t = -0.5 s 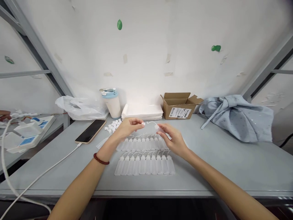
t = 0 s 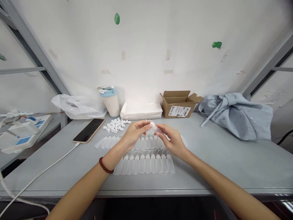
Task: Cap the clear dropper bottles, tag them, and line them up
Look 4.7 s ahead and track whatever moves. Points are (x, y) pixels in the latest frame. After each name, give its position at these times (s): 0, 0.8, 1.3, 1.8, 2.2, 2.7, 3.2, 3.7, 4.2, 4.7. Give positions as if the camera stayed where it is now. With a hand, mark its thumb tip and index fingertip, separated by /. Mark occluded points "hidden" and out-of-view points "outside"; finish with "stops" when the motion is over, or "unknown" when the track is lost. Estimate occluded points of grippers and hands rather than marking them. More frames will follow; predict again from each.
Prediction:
clear dropper bottle: (156, 128) (159, 134) (158, 134) (159, 134) (159, 134) stops
small white cap: (151, 124) (154, 134) stops
left hand: (153, 125)/(154, 126) (155, 135)/(154, 137) (157, 134)/(155, 139) (157, 131)/(155, 138) (158, 138)/(154, 139) (157, 134)/(154, 141) (156, 132)/(153, 144) (157, 134)/(158, 138) (154, 132)/(153, 134) (156, 137)/(152, 147)
right hand: (158, 133)/(154, 127) (161, 133)/(158, 132) (160, 135)/(157, 134) (160, 134)/(158, 132) (159, 134)/(159, 131) (159, 135)/(158, 133) (158, 136)/(158, 133) (157, 137)/(158, 134) (158, 135)/(159, 131) (158, 138)/(157, 135)

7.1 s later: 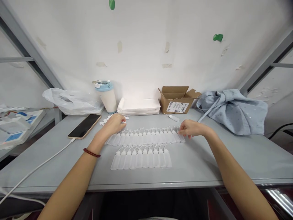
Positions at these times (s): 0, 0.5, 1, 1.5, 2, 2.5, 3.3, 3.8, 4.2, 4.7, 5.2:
clear dropper bottle: (181, 136) (179, 125) (161, 129) (159, 131) (158, 131) (158, 132) (160, 130) stops
small white cap: (125, 122) (141, 123) (154, 128) (154, 133) (152, 133) (153, 131) (155, 133) (152, 128) stops
left hand: (125, 124)/(125, 124) (143, 125)/(142, 124) (155, 129)/(158, 130) (155, 133)/(157, 137) (155, 132)/(152, 140) (156, 130)/(153, 138) (157, 134)/(155, 138) (155, 126)/(150, 137) (155, 130)/(152, 136) (154, 132)/(151, 138) (154, 129)/(150, 139)
right hand: (179, 135)/(185, 137) (177, 122)/(176, 124) (161, 125)/(156, 127) (158, 129)/(156, 130) (157, 130)/(155, 130) (156, 131)/(156, 133) (158, 128)/(159, 131) (158, 129)/(158, 128) (160, 125)/(159, 129) (160, 127)/(159, 132) (159, 130)/(155, 127)

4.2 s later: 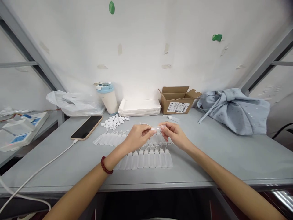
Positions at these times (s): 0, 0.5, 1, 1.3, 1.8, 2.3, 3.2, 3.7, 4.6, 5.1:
clear dropper bottle: (158, 130) (157, 130) (158, 130) (156, 132) (174, 117) (175, 120) (175, 115) stops
small white cap: (153, 130) (152, 132) (152, 131) (151, 133) (168, 116) (170, 119) (171, 115) stops
clear dropper bottle: (177, 137) (177, 137) (177, 137) (177, 137) (177, 137) (177, 137) (177, 136) (178, 137) (161, 134) (161, 135)
small white cap: hidden hidden hidden hidden hidden hidden hidden (133, 121) (153, 131) (156, 135)
left hand: (156, 131)/(153, 137) (155, 133)/(151, 139) (154, 130)/(150, 140) (154, 134)/(149, 141) (121, 120)/(123, 120) (121, 122)/(122, 122) (123, 123)/(124, 124) (134, 123)/(132, 122) (156, 134)/(154, 132) (157, 137)/(156, 137)
right hand: (161, 126)/(159, 130) (160, 127)/(160, 132) (160, 130)/(155, 128) (159, 129)/(156, 132) (172, 117)/(173, 117) (174, 122)/(176, 120) (175, 132)/(183, 134) (176, 136)/(184, 138) (160, 133)/(159, 140) (160, 135)/(162, 142)

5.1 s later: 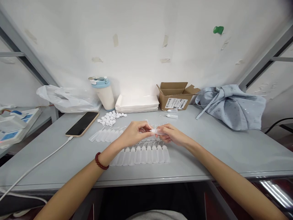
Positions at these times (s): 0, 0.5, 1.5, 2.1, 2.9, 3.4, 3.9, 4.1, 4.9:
clear dropper bottle: (159, 131) (159, 133) (160, 130) (160, 127) (159, 127) (158, 127) (157, 127) (157, 127) (168, 115)
small white cap: (153, 131) (153, 133) (155, 130) (153, 128) (152, 128) (153, 127) (152, 127) (152, 127) (163, 114)
left hand: (155, 133)/(154, 133) (155, 133)/(153, 138) (157, 131)/(157, 134) (156, 128)/(155, 131) (155, 125)/(153, 132) (155, 128)/(152, 134) (153, 126)/(148, 136) (153, 127)/(149, 135) (121, 116)/(122, 120)
right hand: (158, 131)/(159, 138) (157, 133)/(159, 139) (157, 130)/(160, 137) (157, 128)/(157, 129) (157, 125)/(157, 129) (158, 122)/(161, 130) (157, 127)/(155, 130) (157, 126)/(155, 132) (167, 115)/(169, 121)

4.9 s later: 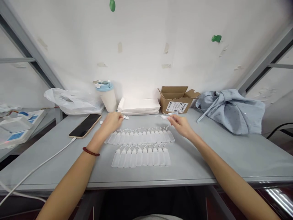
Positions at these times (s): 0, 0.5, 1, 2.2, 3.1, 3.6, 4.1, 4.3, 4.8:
small white cap: (164, 117) (169, 118) (169, 116) stops
clear dropper bottle: (171, 136) (171, 136) (171, 136) (172, 123) (165, 124) (163, 126) (157, 130) stops
small white cap: hidden hidden (128, 118) (146, 127) (140, 120) (140, 124) (140, 127) (141, 128) hidden
left hand: (124, 118)/(124, 122) (118, 123)/(115, 125) (129, 118)/(127, 120) (148, 129)/(145, 129) (143, 119)/(142, 118) (153, 135)/(155, 135) (152, 126)/(153, 127) stops
right hand: (168, 118)/(170, 124) (174, 121)/(173, 121) (177, 119)/(175, 116) (170, 123)/(171, 126) (166, 120)/(161, 124) (162, 122)/(159, 125) (158, 129)/(154, 130) (158, 129)/(153, 126) (158, 127)/(154, 127)

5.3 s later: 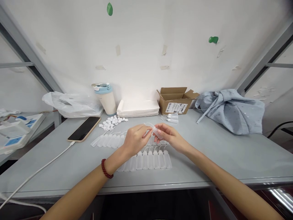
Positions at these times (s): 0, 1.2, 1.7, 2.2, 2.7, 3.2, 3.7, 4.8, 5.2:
clear dropper bottle: (157, 131) (158, 134) (161, 130) (157, 132) (159, 136) stops
small white cap: hidden (142, 134) (149, 134) (150, 134) (153, 136) (155, 138) stops
left hand: (151, 130)/(152, 132) (157, 133)/(156, 137) (151, 135)/(151, 132) (155, 136)/(152, 131) (156, 137)/(153, 139) (157, 140)/(157, 139) (158, 139)/(150, 147) (158, 137)/(152, 147) (156, 139)/(158, 142)
right hand: (157, 130)/(154, 130) (158, 130)/(157, 131) (160, 126)/(160, 129) (156, 131)/(157, 133) (156, 136)/(158, 135) (158, 135)/(160, 136) (158, 137)/(161, 136) (158, 135)/(161, 136) (158, 133)/(161, 135)

